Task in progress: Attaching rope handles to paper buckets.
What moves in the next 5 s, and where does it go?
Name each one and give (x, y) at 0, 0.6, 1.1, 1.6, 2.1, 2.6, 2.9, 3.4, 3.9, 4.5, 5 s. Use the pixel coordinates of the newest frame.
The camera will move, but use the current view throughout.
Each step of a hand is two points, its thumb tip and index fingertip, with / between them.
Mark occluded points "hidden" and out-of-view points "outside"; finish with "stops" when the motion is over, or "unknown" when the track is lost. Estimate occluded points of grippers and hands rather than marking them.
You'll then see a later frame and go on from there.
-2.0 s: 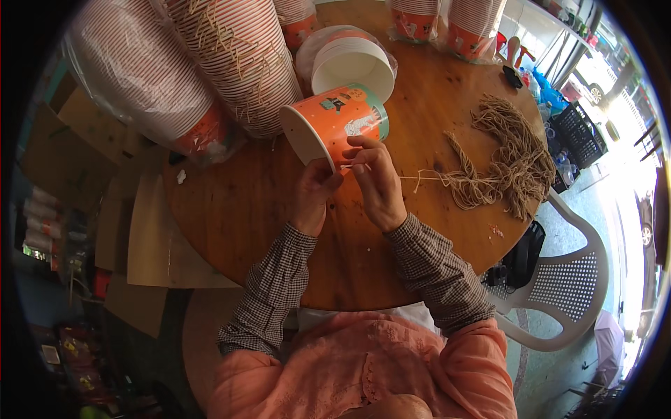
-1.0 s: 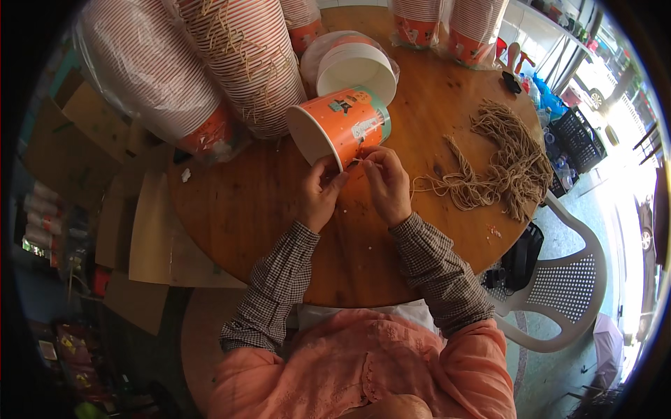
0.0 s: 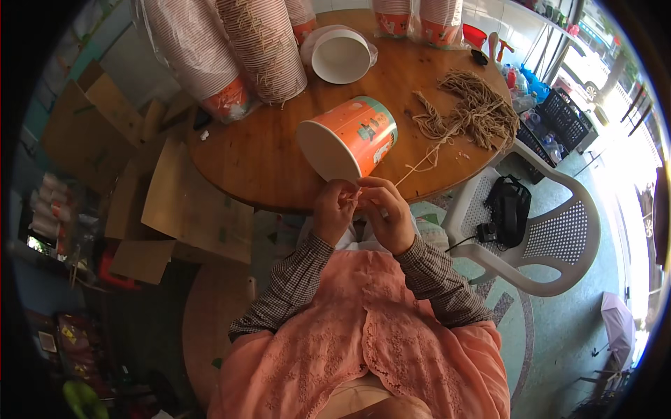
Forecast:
orange paper bucket: (348, 138) (369, 154) (376, 149) (364, 141) (342, 175) (330, 177) (324, 173) (324, 170) (322, 170) stops
strand of brown twine: (399, 181) (406, 188) (428, 183) (419, 183) (405, 197) (394, 199) (396, 199) (384, 194) (383, 193) (384, 193) (390, 200)
left hand: (358, 195)/(353, 189) (350, 204)/(352, 218) (387, 196)/(382, 193) (374, 193)/(368, 178) (349, 213)/(345, 196) (320, 196)/(319, 179) (296, 177)/(304, 169) (293, 172)/(308, 176) (295, 173)/(312, 178) (316, 188)/(325, 188) (320, 194)/(318, 187)
right hand: (368, 201)/(366, 195) (369, 218)/(369, 212) (398, 198)/(398, 192) (391, 186)/(391, 183) (364, 208)/(366, 202) (355, 212)/(357, 205) (357, 207)/(358, 203) (335, 208)/(340, 202) (335, 206)/(341, 201) (336, 208)/(340, 202) (341, 204)/(343, 199)

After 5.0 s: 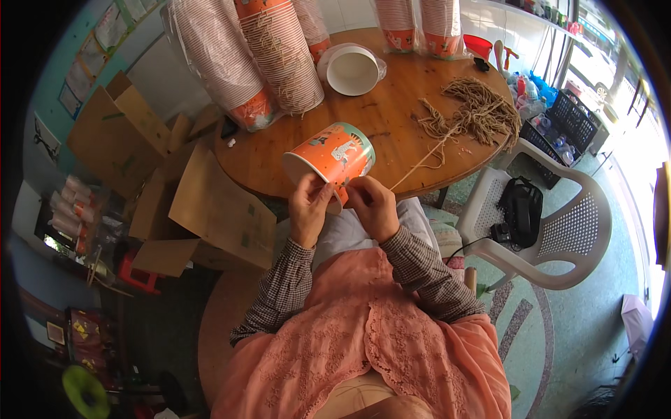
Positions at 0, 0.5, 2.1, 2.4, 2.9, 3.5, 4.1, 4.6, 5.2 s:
orange paper bucket: (330, 161) (326, 161) (338, 152) (334, 153) (331, 152) (330, 154) (322, 153) (312, 154) (315, 155)
strand of brown twine: (394, 186) (389, 184) (391, 189) (390, 190) (391, 189) (392, 188) (381, 182) (391, 188) (392, 191)
left hand: (332, 182)/(330, 178) (326, 179)/(325, 175) (333, 185)/(318, 157) (330, 188)/(313, 159) (331, 188)/(332, 177) (335, 184)/(337, 182) (328, 190)/(329, 186) (319, 175)/(315, 162) (331, 184)/(329, 174)
right hand: (351, 191)/(352, 187) (340, 181)/(338, 181) (346, 178)/(348, 177) (346, 184)/(348, 183) (346, 184)/(350, 183) (348, 187)/(352, 182) (340, 191)/(341, 185) (338, 181)/(338, 171) (338, 167)/(338, 169)

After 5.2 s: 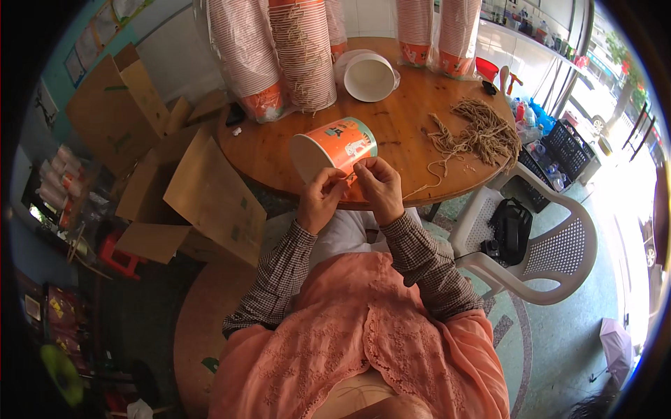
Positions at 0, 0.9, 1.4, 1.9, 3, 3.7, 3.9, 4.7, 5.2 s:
orange paper bucket: (334, 153) (332, 158) (334, 160) (330, 160) (335, 160) (338, 161) (339, 162) (344, 163) (345, 164)
strand of brown twine: (406, 197) (359, 170) (366, 202) (368, 189) (407, 186) (406, 186) (405, 186) (409, 186) (417, 186)
left hand: (347, 183)/(345, 173) (344, 172)/(344, 174) (341, 167)/(345, 172) (332, 162)/(332, 157) (343, 165)/(342, 163) (344, 171)/(343, 162) (345, 171)/(342, 163) (345, 173)/(348, 169) (351, 174)/(352, 169)
right hand: (357, 167)/(356, 169) (367, 158)/(364, 153) (355, 174)/(355, 164) (370, 161)/(374, 157) (353, 172)/(356, 167) (355, 174)/(356, 168) (355, 173)/(356, 166) (354, 174)/(357, 165) (365, 169)/(366, 163)

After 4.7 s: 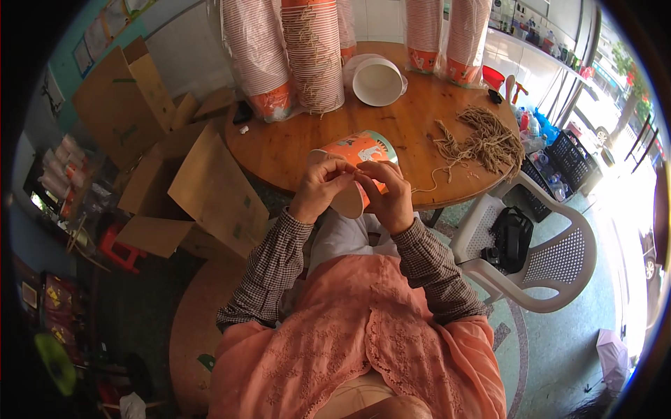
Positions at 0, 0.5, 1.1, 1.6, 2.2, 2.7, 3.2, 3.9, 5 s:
orange paper bucket: (352, 166) (353, 166) (352, 165) (352, 164) (369, 174) (372, 188) (375, 180) (373, 156) (373, 156)
strand of brown twine: (415, 191) (423, 190) (386, 198) (390, 189) (363, 123) (362, 131) (372, 108) (397, 150) (400, 201)
left hand: (353, 174)/(356, 171) (359, 176)/(360, 172) (359, 179)/(358, 173) (356, 174)/(354, 167) (350, 133)/(350, 126) (363, 119)/(362, 114) (371, 135)/(366, 135) (355, 125)/(365, 123) (386, 221)/(384, 228)
right hand: (362, 176)/(365, 168) (373, 171)/(374, 166) (392, 161)/(393, 158) (399, 152)/(394, 158) (373, 108)/(371, 110) (360, 104)/(361, 97) (380, 70)/(386, 63) (415, 121)/(404, 118) (393, 225)/(390, 220)

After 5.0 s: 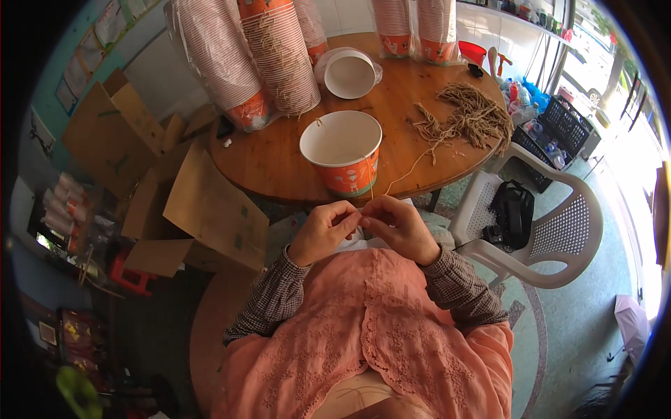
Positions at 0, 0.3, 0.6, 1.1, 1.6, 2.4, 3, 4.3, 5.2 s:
strand of brown twine: (373, 193) (379, 195) (381, 196) (384, 195) (387, 194) (389, 190) (410, 173) (390, 186) (375, 183)
left hand: (361, 216)/(361, 222) (349, 200)/(358, 222) (367, 207)/(359, 222) (366, 211)/(361, 209) (368, 208)/(363, 209) (362, 192)/(362, 177) (358, 159)/(359, 149) (356, 167)/(357, 161) (350, 145)/(350, 140)
right hand: (369, 219)/(367, 214) (374, 216)/(375, 212) (373, 218)/(375, 213) (376, 217)/(380, 211) (379, 215)/(383, 209) (393, 158)/(391, 162) (374, 163)/(374, 161) (395, 149)/(398, 144) (359, 145)/(357, 140)

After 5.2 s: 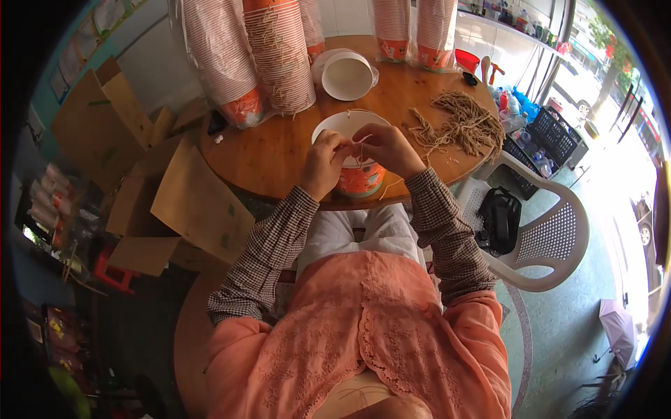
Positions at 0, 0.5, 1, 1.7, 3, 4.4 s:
orange paper bucket: (353, 154) (353, 154) (353, 154) (353, 154) (353, 154) (371, 161)
strand of brown twine: (374, 186) (378, 193) (382, 190) (399, 179) (379, 141) (360, 158)
left hand: (351, 147)/(351, 142) (355, 153)/(350, 147) (358, 153)/(359, 151) (360, 155)/(360, 152) (354, 153)/(353, 154) (356, 145)/(361, 145)
right hand: (359, 148)/(357, 142) (363, 147)/(362, 135) (367, 141)/(367, 129) (388, 140)/(384, 132) (385, 135)/(384, 135) (369, 150)/(370, 145)

